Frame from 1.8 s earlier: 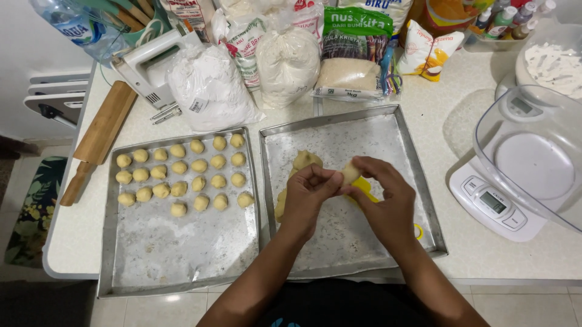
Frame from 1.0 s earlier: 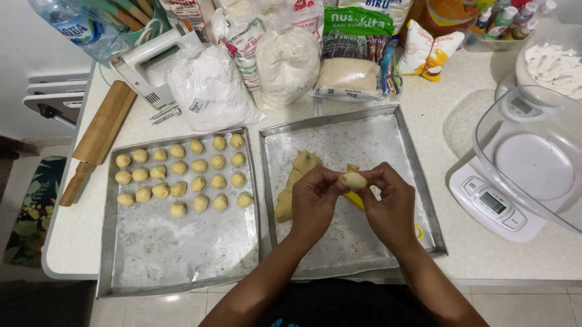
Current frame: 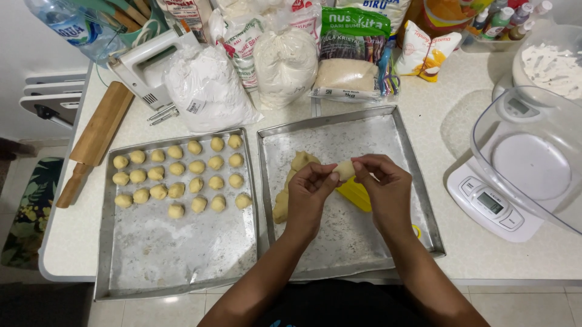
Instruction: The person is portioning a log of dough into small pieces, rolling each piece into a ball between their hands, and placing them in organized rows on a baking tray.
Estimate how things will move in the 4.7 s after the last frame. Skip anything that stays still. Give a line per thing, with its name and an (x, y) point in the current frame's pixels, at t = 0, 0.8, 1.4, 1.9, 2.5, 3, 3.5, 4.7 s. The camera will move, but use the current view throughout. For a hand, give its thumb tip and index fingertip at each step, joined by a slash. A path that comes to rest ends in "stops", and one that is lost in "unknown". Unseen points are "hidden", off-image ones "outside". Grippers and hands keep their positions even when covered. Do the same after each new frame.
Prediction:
small round dough ball: (345, 170) (353, 172) (342, 174) (344, 175) (345, 179) (344, 175) hidden (158, 209)
left hand: (340, 173)/(338, 168) (344, 182)/(346, 160) (338, 175)/(338, 166) (341, 175)/(340, 165) (341, 177)/(339, 171) (337, 173)/(335, 168) (339, 172)/(333, 165) (155, 211)/(149, 207)
right hand: (353, 165)/(352, 159) (349, 177)/(351, 162) (338, 184)/(348, 166) (341, 179)/(344, 163) (337, 184)/(342, 169) (337, 184)/(343, 168) (335, 181)/(331, 168) (367, 168)/(367, 152)

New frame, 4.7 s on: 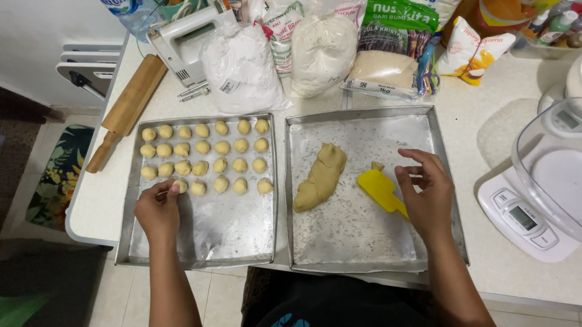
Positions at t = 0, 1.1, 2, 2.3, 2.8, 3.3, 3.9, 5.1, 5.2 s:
yellow plastic spatula: (389, 197) (395, 198) (403, 177) (392, 193) (380, 196) (366, 189) (367, 185) (393, 216) (407, 201)
log of dough: (321, 178) (321, 178) (339, 178) (333, 182) (331, 182) (303, 194) (325, 180) (336, 170) (335, 171)
left hand: (178, 187)/(172, 183) (332, 174)/(316, 152) (354, 183)/(354, 155) (353, 188)/(360, 155) (354, 182)/(354, 167) (352, 180)/(352, 171) (349, 179)/(351, 165) (345, 167)/(345, 155) (345, 167)/(344, 156)
right hand: (399, 168)/(401, 151) (398, 196)/(395, 179) (392, 171)/(399, 148) (381, 170)/(387, 150) (373, 164)/(376, 161) (364, 166)/(362, 164) (358, 162)/(356, 161) (373, 183)/(374, 175) (391, 171)/(395, 163)

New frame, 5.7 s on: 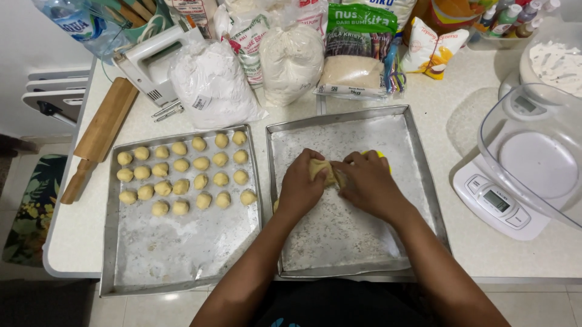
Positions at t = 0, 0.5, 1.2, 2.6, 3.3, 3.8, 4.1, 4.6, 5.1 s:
log of dough: (317, 173) (315, 171) (316, 170) (300, 194) (300, 194) (300, 194) (300, 194) (300, 194) (321, 181)
small lump of dough: (339, 179) (351, 177) (347, 181) (354, 183) (353, 183) (357, 193) (356, 193) (357, 182) (566, 139)
left hand: (325, 172)/(322, 160) (322, 168)/(319, 158) (327, 172)/(320, 152) (358, 184)/(350, 182) (360, 190)/(350, 165) (352, 185)/(358, 179) (354, 188)/(354, 180) (345, 187)/(341, 159) (315, 180)/(318, 160)
right hand: (344, 188)/(335, 165) (355, 184)/(351, 181) (351, 189)/(347, 172) (356, 183)/(353, 166) (362, 177)/(352, 171) (352, 184)/(352, 176) (365, 176)/(358, 177) (350, 186)/(353, 166) (554, 141)/(559, 135)

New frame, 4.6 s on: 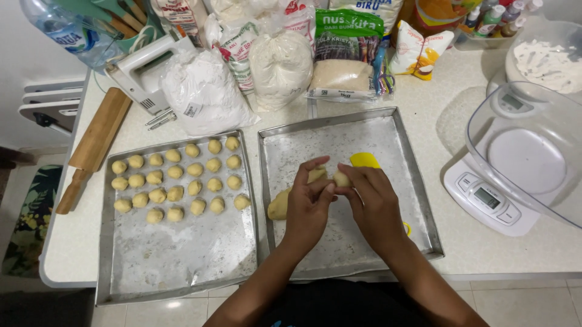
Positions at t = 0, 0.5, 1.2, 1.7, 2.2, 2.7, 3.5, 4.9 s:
yellow plastic spatula: (366, 163) (366, 163) (366, 163) (366, 163) (366, 163) (366, 163) (366, 163) (363, 183)
log of dough: (287, 196) (310, 181) (306, 180) (304, 179) (305, 178) (305, 178) (306, 178) (287, 192)
small lump of dough: (342, 179) (549, 132) (538, 148) (528, 161) (528, 161) (528, 161) (530, 157) (342, 189)
left hand: (333, 185)/(328, 157) (305, 180)/(307, 160) (304, 182)/(302, 168) (312, 182)/(301, 169) (312, 180)/(301, 167) (312, 180)/(301, 167) (313, 185)/(302, 166) (345, 194)/(343, 184)
right hand: (338, 184)/(340, 165) (538, 134)/(543, 128) (519, 147)/(519, 135) (363, 186)/(355, 180) (363, 185)/(356, 181) (363, 186)/(356, 181) (521, 155)/(526, 148) (356, 176)/(363, 158)

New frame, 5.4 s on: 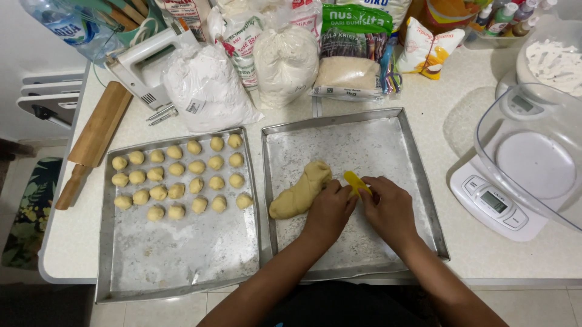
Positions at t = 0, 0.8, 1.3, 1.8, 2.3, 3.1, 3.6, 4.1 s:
yellow plastic spatula: (364, 191) (372, 195) (391, 197) stops
log of dough: (299, 193) (299, 193) (299, 193) (315, 179) (314, 179) (314, 179) (315, 180) (310, 186)
small lump of dough: (352, 193) (351, 194) (434, 152) (546, 165) (546, 165) (546, 165) (543, 167) (403, 170)
left hand: (355, 196)/(350, 189) (354, 197)/(352, 188) (348, 193)/(342, 158) (319, 185)/(313, 167) (320, 181)/(313, 169) (320, 180)/(314, 170) (319, 185)/(314, 168) (337, 188)/(334, 173)
right hand: (359, 186)/(361, 181) (367, 186)/(370, 176) (438, 157)/(442, 144) (550, 147)/(552, 139) (378, 168)/(371, 162) (391, 160)/(386, 153) (539, 152)/(558, 143) (399, 181)/(406, 148)

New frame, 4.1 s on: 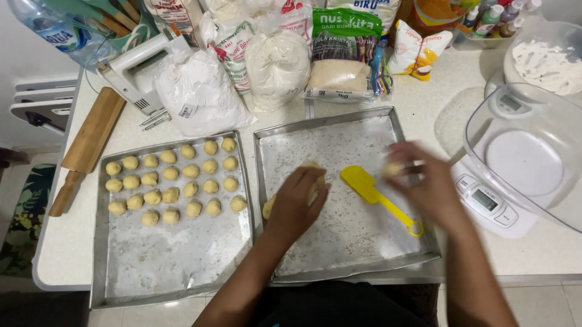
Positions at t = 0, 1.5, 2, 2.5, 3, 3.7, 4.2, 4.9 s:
log of dough: (303, 186) (306, 179) (306, 178) (307, 179) (308, 179) (283, 196) stops
small lump of dough: (394, 168) (531, 158) (531, 158) (531, 158) (523, 164) (350, 170) (343, 171) (344, 175)
left hand: (329, 187)/(326, 172) (315, 182)/(306, 166) (315, 181)/(306, 166) (316, 184)/(307, 168) (316, 186)/(306, 167) (355, 185)/(343, 162) (339, 174)/(337, 168) (340, 178)/(337, 175)
right hand: (390, 180)/(396, 147) (369, 175)/(365, 169) (371, 174)/(369, 172) (382, 169)/(378, 166) (515, 167)/(516, 158) (342, 167)/(343, 163) (348, 167)/(347, 163) (349, 174)/(346, 167)

